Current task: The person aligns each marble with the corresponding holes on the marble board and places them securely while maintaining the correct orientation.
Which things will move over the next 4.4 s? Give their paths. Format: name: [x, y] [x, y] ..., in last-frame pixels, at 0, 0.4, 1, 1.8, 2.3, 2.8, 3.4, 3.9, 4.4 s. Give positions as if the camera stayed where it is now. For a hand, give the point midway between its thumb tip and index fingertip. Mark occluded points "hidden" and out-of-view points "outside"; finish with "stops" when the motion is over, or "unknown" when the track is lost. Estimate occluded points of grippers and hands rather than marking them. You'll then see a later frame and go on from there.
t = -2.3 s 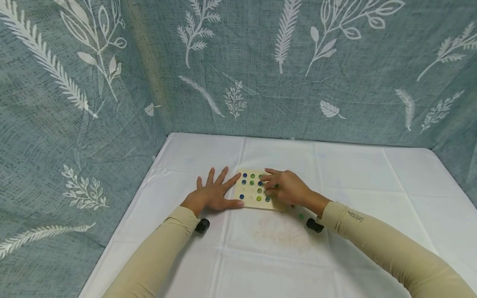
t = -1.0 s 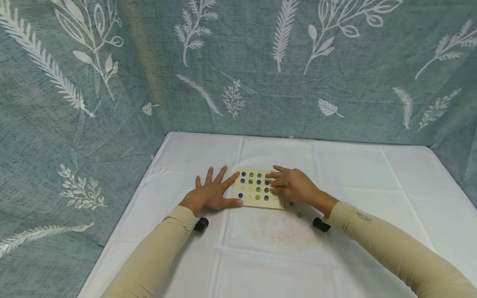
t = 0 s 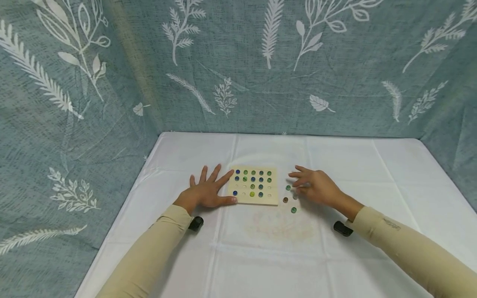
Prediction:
clear glass marble: [295, 196] [295, 196] [296, 196] [291, 195] [288, 191] [284, 188] [278, 186] [269, 185] [261, 186]
right hand: [283, 187] [285, 193] [283, 197] [280, 193] [277, 190] [273, 188] [265, 186] [257, 185] [251, 186]

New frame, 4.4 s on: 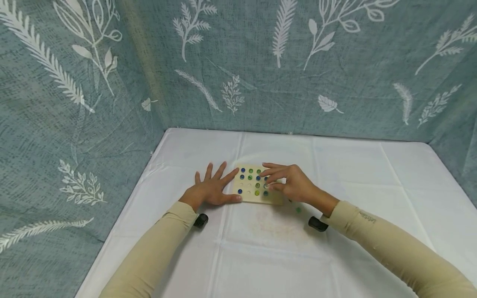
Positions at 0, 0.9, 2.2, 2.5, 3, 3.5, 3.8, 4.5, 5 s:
clear glass marble: [267, 185] [258, 185] [253, 186] [251, 187] [248, 190] stops
right hand: [256, 185] [246, 184] [242, 185] [240, 187] [237, 189] [237, 190] [243, 185] [268, 186] [278, 193]

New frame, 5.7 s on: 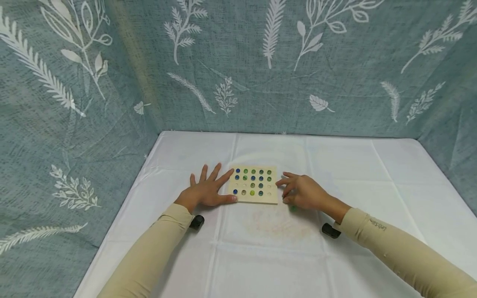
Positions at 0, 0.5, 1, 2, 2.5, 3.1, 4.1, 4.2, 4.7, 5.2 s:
reddish brown glass marble: [285, 198] [283, 197] [280, 193] [273, 189] [269, 186] [261, 184] [251, 183] [249, 183] [244, 183] [243, 184]
right hand: [273, 199] [272, 197] [270, 192] [262, 188] [257, 187] [250, 185] [239, 184] [238, 184] [234, 183] [232, 184]

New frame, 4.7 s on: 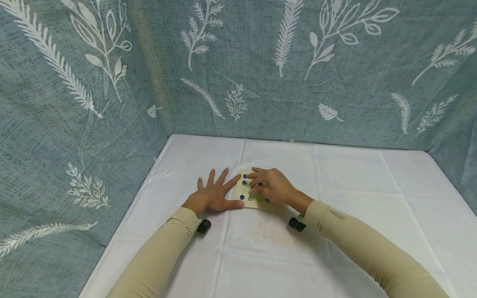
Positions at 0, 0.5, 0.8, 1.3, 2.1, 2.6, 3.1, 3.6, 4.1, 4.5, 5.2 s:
green glass marble: hidden hidden hidden hidden hidden [295, 194] [296, 194] [294, 192] [291, 191] [285, 191] [276, 192]
right hand: [241, 188] [240, 189] [240, 190] [241, 189] [273, 187] [284, 189] [284, 193] [282, 192] [279, 189] [273, 190] [265, 193]

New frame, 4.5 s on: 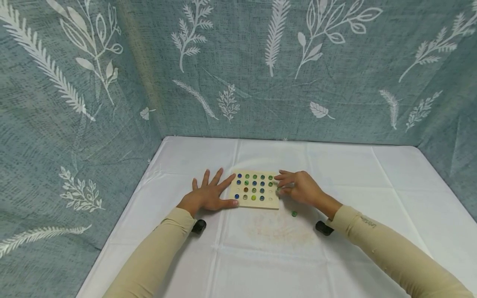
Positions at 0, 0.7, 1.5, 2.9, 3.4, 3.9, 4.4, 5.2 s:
green glass marble: [279, 189] [270, 190] stops
right hand: [267, 188] [260, 191] [259, 191] [279, 199] [283, 210] [282, 216] [275, 209] unknown

